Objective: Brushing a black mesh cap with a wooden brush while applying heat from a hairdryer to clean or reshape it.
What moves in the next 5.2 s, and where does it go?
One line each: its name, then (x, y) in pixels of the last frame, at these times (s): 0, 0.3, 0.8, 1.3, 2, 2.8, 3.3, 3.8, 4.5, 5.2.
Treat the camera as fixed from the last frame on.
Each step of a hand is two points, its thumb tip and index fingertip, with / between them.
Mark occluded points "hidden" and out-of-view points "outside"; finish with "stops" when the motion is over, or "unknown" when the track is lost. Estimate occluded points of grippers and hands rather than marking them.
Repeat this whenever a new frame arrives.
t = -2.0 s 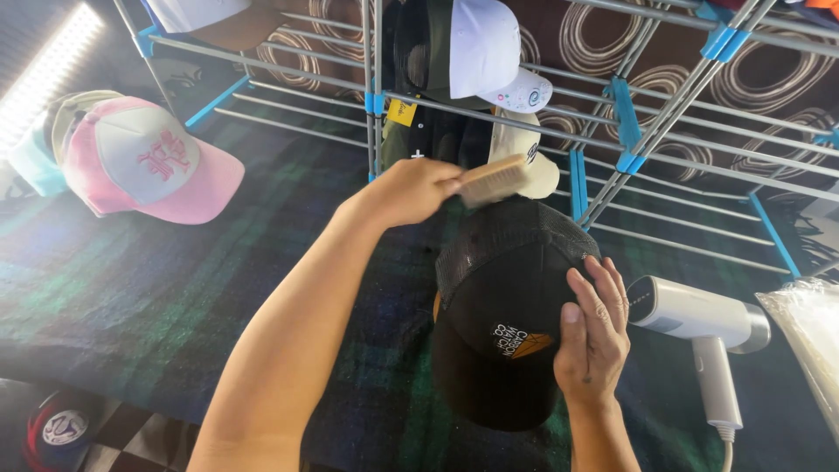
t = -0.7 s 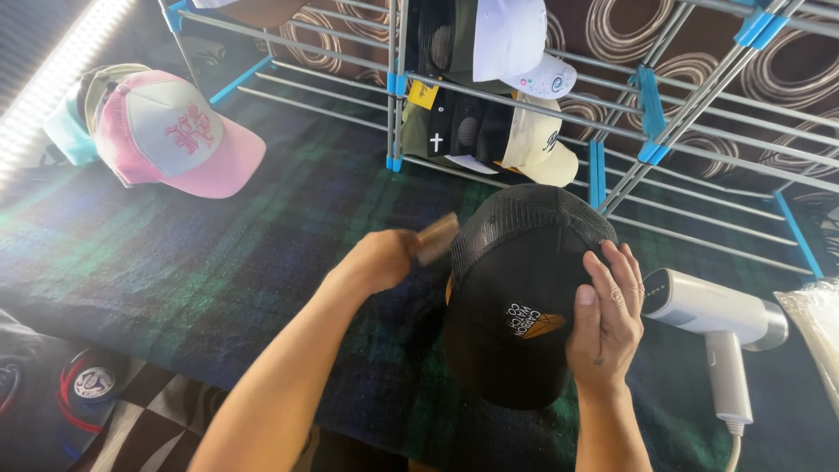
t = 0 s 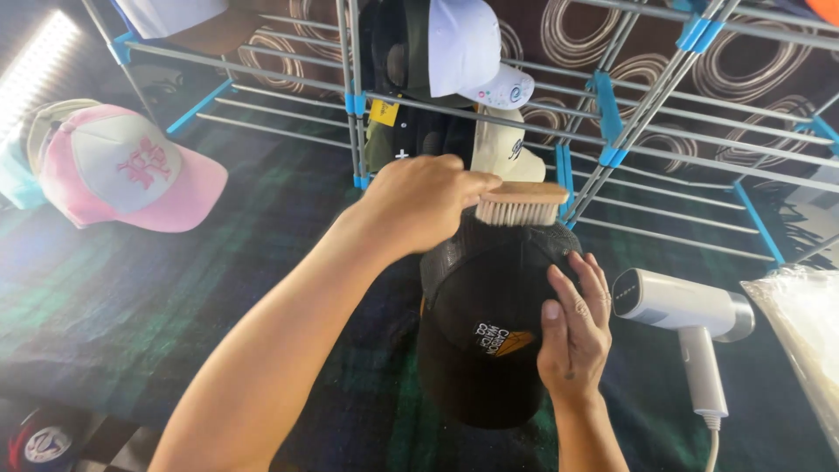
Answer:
wooden brush: (514, 198) (485, 206) (446, 216) (437, 226) (469, 186) (569, 155) (526, 186) (540, 206) (550, 192) (559, 180)
black mesh cap with orange logo: (493, 315) (497, 308) (496, 308) (495, 309) (494, 310) (496, 323) (506, 309) (511, 310) stops
left hand: (456, 197)/(496, 180) (404, 223)/(436, 244) (432, 217)/(440, 233) (441, 225)/(430, 247) (425, 200)/(443, 174) (602, 229)/(576, 233) (487, 309)/(479, 269) (481, 314)/(475, 273) (474, 312)/(468, 275) (475, 315)/(468, 277)
right hand: (555, 304)/(555, 273) (556, 302)/(555, 270) (555, 304)/(554, 272) (554, 303)/(553, 271) (555, 302)/(554, 272) (573, 258)/(585, 230) (574, 206)/(555, 190) (597, 214)/(583, 201) (564, 218)/(594, 238) (607, 197)/(591, 192)

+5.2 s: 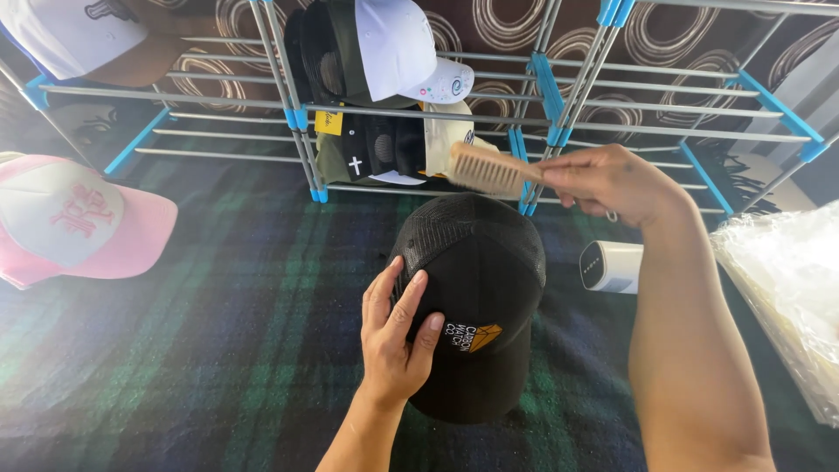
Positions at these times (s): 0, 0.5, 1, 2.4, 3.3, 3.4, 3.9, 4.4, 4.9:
wooden brush: (501, 168) (513, 194) (558, 291) (426, 373) (555, 268) (530, 284) (544, 329) (470, 383) (447, 354)
left hand: (435, 314)/(422, 278) (433, 315)/(421, 277) (435, 316)/(417, 276) (390, 281)/(386, 294) (392, 280)/(386, 294) (391, 279)/(393, 288) (387, 282)/(390, 293) (377, 359)/(413, 339) (331, 377)/(417, 341)
right hand: (546, 178)/(533, 175) (545, 208)/(540, 208) (580, 328)/(574, 308) (488, 408)/(445, 388) (597, 323)/(599, 284) (570, 336)/(567, 306) (578, 380)/(583, 350) (518, 424)/(518, 390) (504, 395)/(482, 351)

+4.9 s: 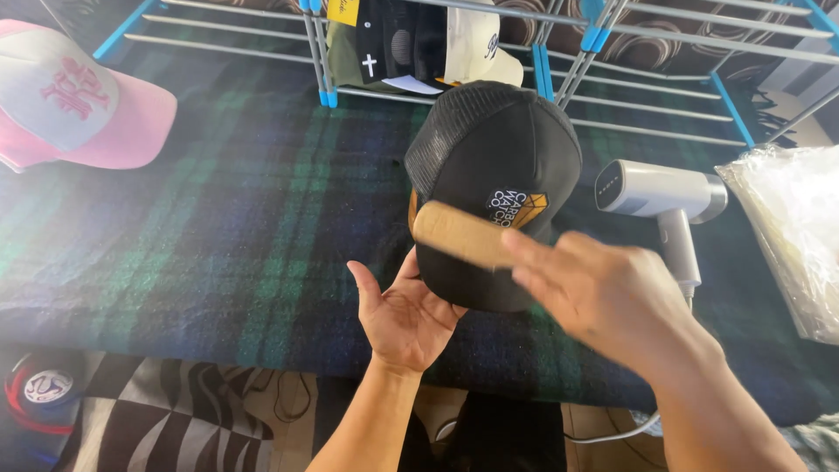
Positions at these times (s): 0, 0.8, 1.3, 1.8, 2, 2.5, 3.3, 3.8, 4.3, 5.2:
wooden brush: (472, 239) (451, 340) (494, 289) (520, 355) (554, 267) (487, 262) (614, 203) (527, 207) (593, 117) (582, 186)
left hand: (350, 264)/(437, 234) (349, 261)/(435, 231) (418, 264)/(432, 242) (408, 263)/(429, 243) (409, 263)/(429, 244) (405, 268)/(421, 245) (407, 266)/(423, 244) stops
right hand: (527, 279)/(509, 235) (512, 358)/(484, 332) (543, 323)/(530, 294) (569, 388)/(561, 351) (583, 319)/(584, 290) (535, 282)/(528, 269) (625, 243)/(643, 242) (564, 247)/(566, 228) (625, 149)/(623, 181) (605, 245)/(599, 234)

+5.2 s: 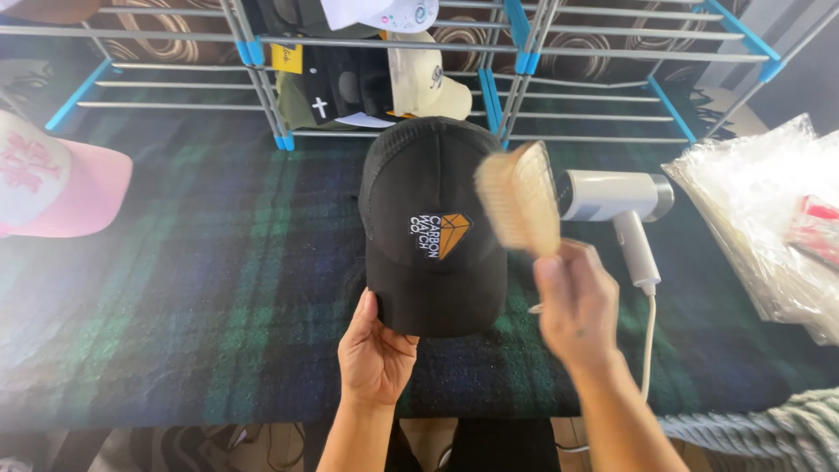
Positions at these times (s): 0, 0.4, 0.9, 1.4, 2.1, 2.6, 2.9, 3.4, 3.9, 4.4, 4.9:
wooden brush: (523, 207) (498, 229) (557, 228) (472, 268) (468, 272) (487, 157) (462, 167) (444, 252) (482, 107) (434, 112) (390, 226)
right hand: (551, 262)/(547, 250) (521, 276)/(519, 267) (571, 272)/(571, 280) (503, 291)/(508, 289) (503, 295)/(542, 268) (531, 185)/(564, 156) (504, 191)/(536, 155) (494, 247)/(493, 218) (532, 139)/(538, 97) (486, 158)/(464, 116) (476, 251)/(429, 229)

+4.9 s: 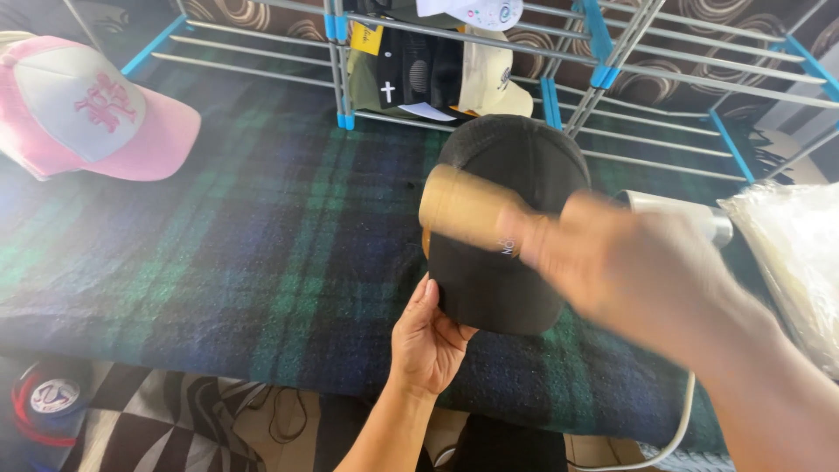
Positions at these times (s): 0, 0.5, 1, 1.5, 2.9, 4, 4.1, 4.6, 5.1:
wooden brush: (476, 212) (465, 268) (469, 245) (450, 339) (596, 294) (632, 238) (639, 221) (598, 168) (622, 117)
left hand: (432, 284)/(448, 265) (401, 280)/(446, 263) (377, 284)/(450, 263) (370, 286)/(444, 256) (436, 284)/(453, 269) (429, 284)/(447, 277) stops
right hand: (560, 249)/(516, 221) (539, 306)/(488, 273) (516, 291)/(494, 251) (517, 370)/(483, 346) (623, 359)/(619, 328) (634, 290)/(638, 265) (635, 286)/(645, 256) (625, 235)/(630, 208) (662, 170)/(661, 140)

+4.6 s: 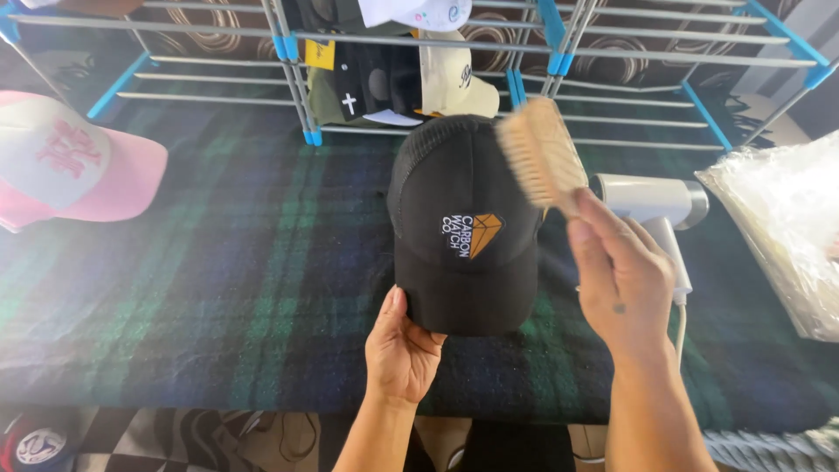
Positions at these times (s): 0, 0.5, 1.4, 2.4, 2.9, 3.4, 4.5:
wooden brush: (545, 161) (564, 107) (526, 246) (506, 327) (439, 280) (405, 363) (419, 221)
left hand: (399, 292)/(415, 280) (398, 292)/(415, 278) (397, 293)/(417, 281) (396, 293)/(413, 280) (369, 295)/(414, 274) (341, 301)/(409, 269) (417, 301)/(423, 282)
right hand: (580, 227)/(582, 199) (608, 157)/(607, 126) (552, 304)/(555, 277) (556, 356)/(545, 326) (496, 304)/(475, 282) (466, 376)/(433, 353) (537, 224)/(450, 207)

